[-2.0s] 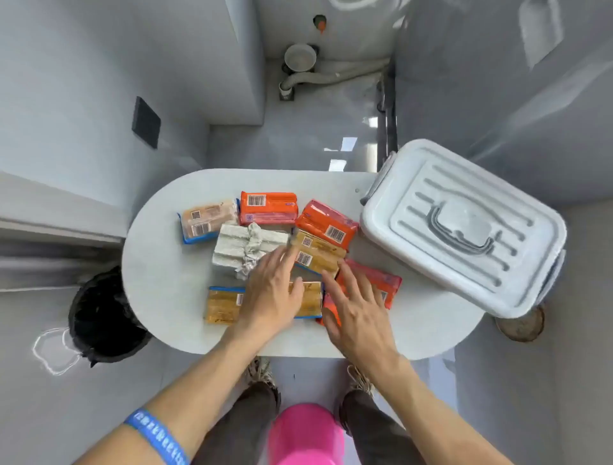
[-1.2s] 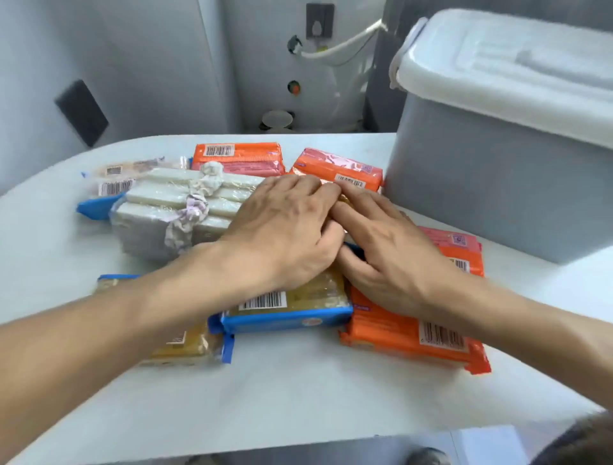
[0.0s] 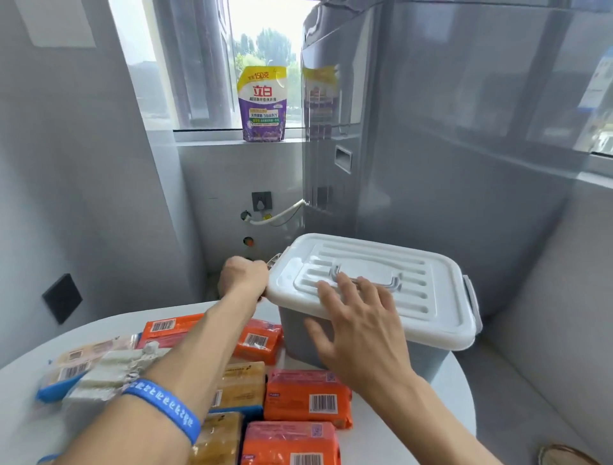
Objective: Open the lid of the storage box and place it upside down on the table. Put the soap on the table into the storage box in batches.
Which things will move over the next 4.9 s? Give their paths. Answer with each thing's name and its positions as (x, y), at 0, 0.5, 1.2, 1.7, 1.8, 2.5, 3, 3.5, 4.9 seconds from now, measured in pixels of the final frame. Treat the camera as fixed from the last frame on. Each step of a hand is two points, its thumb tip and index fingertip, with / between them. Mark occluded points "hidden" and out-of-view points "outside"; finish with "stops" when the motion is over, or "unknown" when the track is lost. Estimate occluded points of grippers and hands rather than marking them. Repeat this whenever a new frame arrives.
white box lid with handle: (372, 286) (362, 283) (343, 281) (352, 278) (356, 266) (468, 255) (431, 293) (353, 371) (353, 371)
blue storage box: (359, 340) (359, 340) (359, 340) (359, 340) (359, 340) (346, 316) (238, 191) (349, 270) (364, 307)
orange wrapped soap bar: (308, 397) (308, 397) (308, 397) (308, 397) (308, 397) (308, 397) (308, 397) (308, 397) (295, 395)
left hand: (255, 264)/(259, 268) (359, 288)/(355, 287) (282, 256)/(275, 257) (288, 248)/(287, 252) (286, 238)/(286, 240) (319, 331)/(318, 319) (210, 241)/(225, 232) (322, 290)/(327, 284) (247, 402)/(249, 362)
right hand: (313, 321)/(327, 292) (464, 282)/(473, 312) (417, 292)/(424, 295) (418, 286)/(441, 259) (425, 283)/(451, 257) (549, 304)/(564, 290) (504, 327)/(508, 315) (462, 347)/(462, 321) (306, 415)/(298, 390)

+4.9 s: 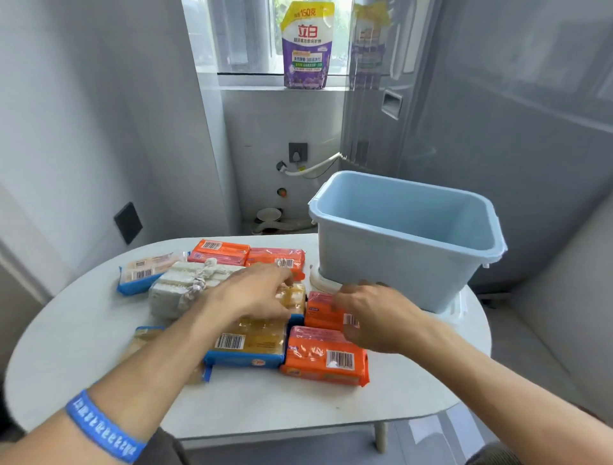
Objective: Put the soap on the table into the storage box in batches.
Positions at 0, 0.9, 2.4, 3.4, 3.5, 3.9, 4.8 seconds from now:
yellow soap in blue wrapper: (287, 300) (268, 167) (391, 212) hidden hidden hidden hidden
orange wrapped soap bar: (330, 312) (385, 224) (412, 252) (427, 244) (430, 243) (440, 238) hidden
yellow soap in blue wrapper: (247, 342) (247, 342) (247, 342) (260, 342) (255, 321) (320, 188) (356, 227)
orange wrapped soap bar: (326, 354) (326, 354) (326, 354) (329, 358) (340, 322) (435, 182) (397, 242)
left hand: (292, 310)/(293, 281) (244, 181)/(284, 197) (348, 233)/(352, 233) (262, 359)/(283, 317) (270, 332)/(284, 294) (336, 165)/(346, 173) (339, 211)/(345, 213)
right hand: (342, 322)/(335, 305) (398, 211)/(353, 207) (419, 259)/(413, 262) (318, 375)/(314, 319) (329, 329)/(324, 300) (426, 160)/(414, 174) (409, 236)/(407, 236)

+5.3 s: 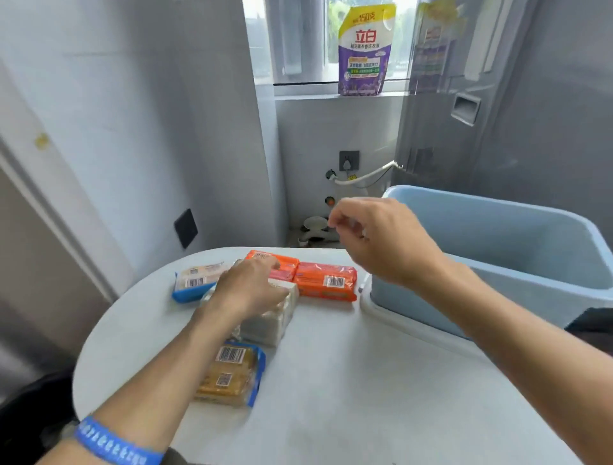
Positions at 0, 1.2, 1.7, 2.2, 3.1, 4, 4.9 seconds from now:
yellow soap in blue wrapper: (228, 372) (278, 277) (468, 180) (469, 246) hidden hidden (433, 278)
orange wrapped soap bar: (326, 281) (382, 268) (525, 234) (510, 254) (507, 269) stops
orange wrapped soap bar: (273, 264) (273, 264) (273, 264) (273, 264) (273, 264) (268, 264) (524, 195)
pale soap in blue wrapper: (199, 281) (199, 281) (199, 281) (199, 281) (199, 281) (220, 282) (361, 208)
left hand: (285, 292)/(281, 272) (301, 260)/(319, 262) (470, 174)/(450, 183) (465, 248)/(444, 243) (233, 267)/(240, 256) (220, 294)/(204, 273) (382, 180)/(385, 187)
right hand: (348, 229)/(336, 229) (385, 242)/(348, 263) (508, 205)/(521, 198) (501, 242)/(510, 227) (328, 242)/(319, 243) (268, 279)/(291, 262) (510, 179)/(509, 190)

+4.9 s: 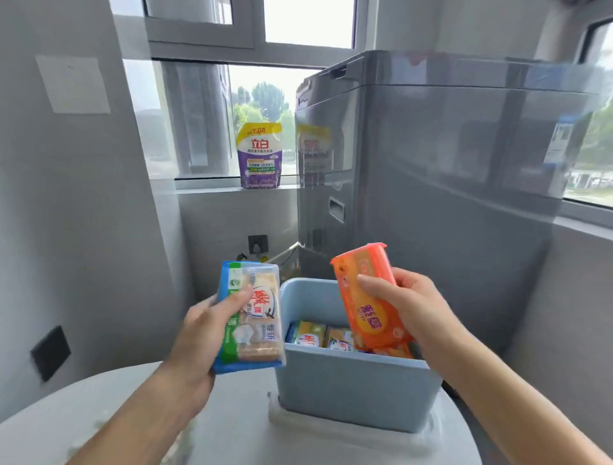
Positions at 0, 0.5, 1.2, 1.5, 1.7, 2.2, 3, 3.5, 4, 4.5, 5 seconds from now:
blue storage box: (356, 362) (356, 362) (356, 362) (351, 381) (345, 389) (347, 398) stops
tied bundle of white soap bars: (134, 441) (134, 441) (134, 441) (134, 441) (134, 441) (134, 441) outside (204, 403) (343, 322) (339, 354) (320, 340)
orange wrapped soap bar: (371, 295) (390, 325) (380, 353) (373, 371) stops
pale soap in blue wrapper: (250, 315) (306, 314) (286, 364) stops
left hand: (261, 292)/(266, 296) (310, 295)/(293, 292) (328, 373)/(315, 357) (290, 405)/(273, 409) (290, 421)/(265, 417) (144, 370)/(145, 354) (118, 420)/(116, 428) (172, 364)/(176, 338) (337, 299)/(344, 323) (339, 351)/(319, 336) (310, 435)/(300, 410)
right hand: (359, 283)/(364, 288) (377, 306)/(389, 294) (355, 359)/(354, 358) (368, 432)/(368, 423) (334, 394)/(363, 415) (198, 409)/(197, 397) outside/(125, 412) (170, 444)/(193, 393) (341, 321)/(328, 328) (346, 364)/(359, 381) (336, 407)/(349, 384)

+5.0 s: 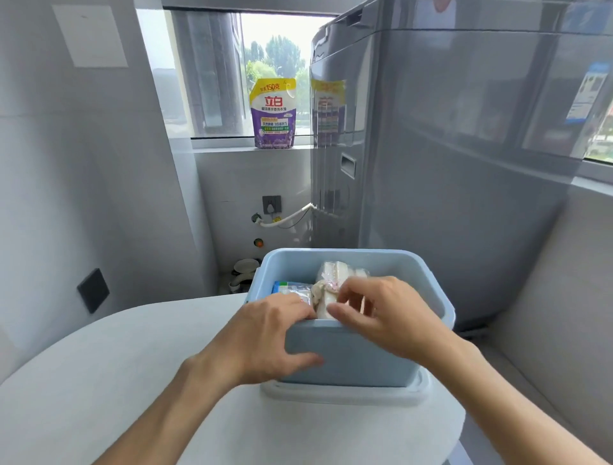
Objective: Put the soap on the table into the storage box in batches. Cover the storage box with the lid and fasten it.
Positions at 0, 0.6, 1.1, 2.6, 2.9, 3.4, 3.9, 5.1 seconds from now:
white box lid with handle: (343, 391) (343, 391) (343, 391) (274, 275) (213, 292) (228, 292) (228, 292) (222, 291)
blue storage box: (350, 326) (302, 318) (208, 331) (201, 356) stops
left hand: (313, 348)/(305, 330) (246, 347)/(242, 331) (250, 350)/(252, 325) (158, 290)/(162, 277) (114, 304)/(118, 302) (145, 300)/(152, 292) (152, 304)/(155, 310) (158, 314)/(154, 303)
right hand: (335, 325)/(349, 310) (349, 337)/(361, 327) (274, 339)/(260, 308) (273, 319)/(294, 287) (213, 317)/(231, 323) (269, 286)/(256, 284) (311, 283)/(328, 304) (311, 293)/(302, 298)

